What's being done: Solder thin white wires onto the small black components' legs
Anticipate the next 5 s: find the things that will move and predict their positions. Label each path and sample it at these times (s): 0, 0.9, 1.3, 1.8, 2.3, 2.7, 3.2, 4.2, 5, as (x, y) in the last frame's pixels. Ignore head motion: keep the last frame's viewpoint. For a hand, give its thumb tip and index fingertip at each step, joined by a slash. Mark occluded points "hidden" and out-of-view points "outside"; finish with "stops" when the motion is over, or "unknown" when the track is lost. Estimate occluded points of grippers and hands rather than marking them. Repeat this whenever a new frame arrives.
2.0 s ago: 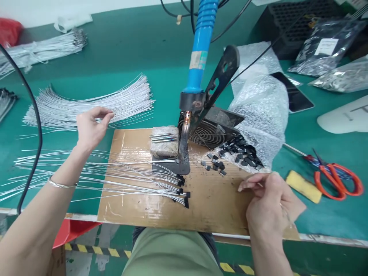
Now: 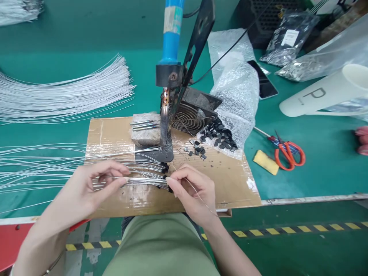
thin solder wire: (197, 192) (206, 168) (198, 181) (196, 181) (197, 176) (196, 174) stops
small bunch of thin white wires: (69, 173) (82, 166) (83, 165) (82, 166) (83, 163) (84, 163) (84, 164) (84, 165) (86, 151)
left hand: (128, 181)/(130, 179) (162, 171)/(162, 179) (161, 171)/(160, 179) (161, 170)/(160, 177) (160, 169)/(159, 178) (160, 169)/(159, 176) (159, 168)/(160, 174) (159, 167)/(160, 172) (158, 166)/(162, 170)
right hand: (167, 179)/(171, 189) (222, 160)/(204, 179) (179, 167)/(169, 170) (168, 171)/(166, 168) (169, 169)/(167, 170) (169, 166)/(167, 169) (169, 165)/(167, 167) (168, 163)/(165, 165) (168, 166)/(166, 165)

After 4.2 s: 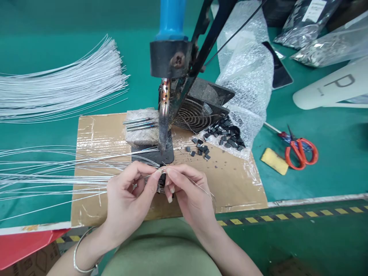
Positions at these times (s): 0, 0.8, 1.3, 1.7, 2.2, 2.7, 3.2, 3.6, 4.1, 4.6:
thin solder wire: (197, 185) (198, 186) (200, 187) (202, 185) (205, 184) (202, 186) (204, 183) (220, 186) (223, 183) (208, 189)
small bunch of thin white wires: (66, 179) (67, 163) (68, 162) (68, 173) (68, 173) (68, 173) (69, 162) (69, 162) stops
small black component: hidden hidden hidden hidden hidden hidden hidden (195, 154) (190, 160) (167, 172)
left hand: (157, 174)/(158, 180) (157, 173)/(160, 179) (156, 175)/(160, 178) (157, 177)/(161, 180) (158, 178)/(162, 184) (158, 175)/(161, 180) (157, 172)/(159, 176) (155, 171)/(158, 173) (156, 171)/(157, 173) (162, 176)/(164, 180)
right hand: (168, 171)/(165, 173) (168, 175)/(165, 173) (168, 174)/(166, 174) (169, 176)/(168, 176) (170, 177)/(169, 179) (172, 174)/(168, 175) (180, 168)/(174, 165) (194, 155)/(195, 156) (190, 163)/(188, 160) (169, 171)/(168, 169)

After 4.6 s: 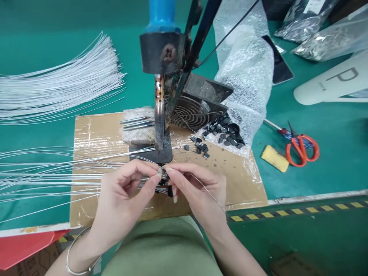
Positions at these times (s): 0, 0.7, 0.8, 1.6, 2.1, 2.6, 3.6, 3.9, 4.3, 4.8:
thin solder wire: (206, 189) (208, 191) (206, 189) (197, 190) (197, 185) (197, 185) (195, 186) stops
small bunch of thin white wires: (66, 163) (68, 163) (68, 163) (67, 161) (66, 160) (65, 160) (63, 160) (61, 161) (60, 162) (57, 163)
small black component: (164, 172) (165, 170) (165, 168) (163, 157) stops
left hand: (159, 176)/(162, 180) (160, 174)/(162, 181) (160, 172)/(160, 178) (156, 159)/(155, 164) (154, 154)/(154, 159) stops
right hand: (167, 171)/(165, 169) (184, 166)/(167, 162) (194, 167)/(173, 155) (173, 169)/(179, 178) (174, 162)/(180, 174) (173, 164)/(180, 175) (172, 165)/(180, 176) (171, 165)/(179, 176) stops

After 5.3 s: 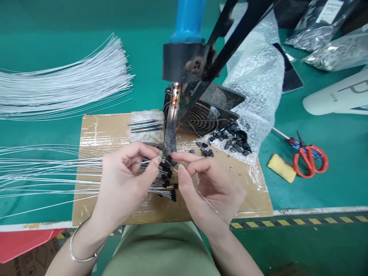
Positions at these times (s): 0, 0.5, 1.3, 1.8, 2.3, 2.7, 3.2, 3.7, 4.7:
small bunch of thin white wires: (68, 163) (67, 163) (66, 164) (65, 165) (67, 164) (65, 166) (65, 165) (63, 165) (60, 167)
right hand: (177, 170)/(182, 182) (176, 171)/(181, 182) (176, 170)/(180, 181) (176, 170)/(179, 180) (176, 170)/(178, 180) (175, 170)/(178, 179) (174, 170)/(176, 177) stops

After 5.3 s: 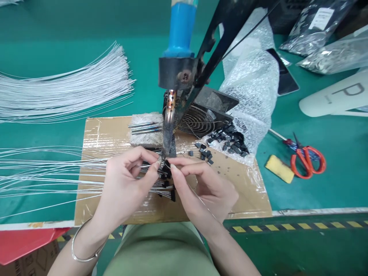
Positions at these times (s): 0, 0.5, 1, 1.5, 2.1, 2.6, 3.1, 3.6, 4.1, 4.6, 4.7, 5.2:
thin solder wire: (200, 200) (255, 168) (244, 164) (240, 165) (228, 179) (206, 205) (203, 202) (207, 188) (202, 193) (204, 201) stops
small bunch of thin white wires: (69, 166) (62, 165) (60, 168) (60, 168) (60, 168) hidden hidden hidden hidden hidden hidden hidden
small bunch of thin white wires: hidden hidden (51, 118) (31, 111) (31, 148) (63, 160) (65, 163) (70, 175) (74, 178) stops
left hand: (160, 164)/(160, 169) (147, 171)/(152, 165) (101, 111)/(99, 109) (80, 93)/(79, 98) (101, 175)/(98, 179) (122, 183)/(119, 189) (127, 183)/(127, 187) (163, 181)/(160, 191) (162, 179)/(161, 187) (162, 179)/(165, 186) (163, 180)/(165, 187) (162, 178)/(161, 186)
right hand: (173, 172)/(174, 178) (284, 161)/(240, 154) (274, 159)/(234, 158) (264, 158)/(231, 162) (232, 168)/(211, 177) (166, 189)/(172, 198) (170, 186)/(173, 197) (189, 175)/(186, 185) (175, 179)/(170, 183) (170, 182)/(167, 186) (170, 182)/(167, 187) (170, 182)/(164, 179)

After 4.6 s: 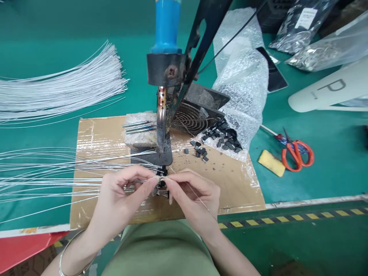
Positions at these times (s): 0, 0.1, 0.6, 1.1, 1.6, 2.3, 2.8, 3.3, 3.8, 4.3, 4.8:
thin solder wire: (199, 198) (199, 198) (198, 196) (198, 191) (199, 191) (198, 189) (196, 192) (201, 190) stops
right hand: (165, 180)/(163, 185) (166, 180)/(162, 185) (165, 180)/(159, 178) (165, 179)/(163, 180) (166, 177)/(163, 181) (170, 173)/(163, 174) (165, 177)/(162, 176) (166, 178)/(165, 180) stops

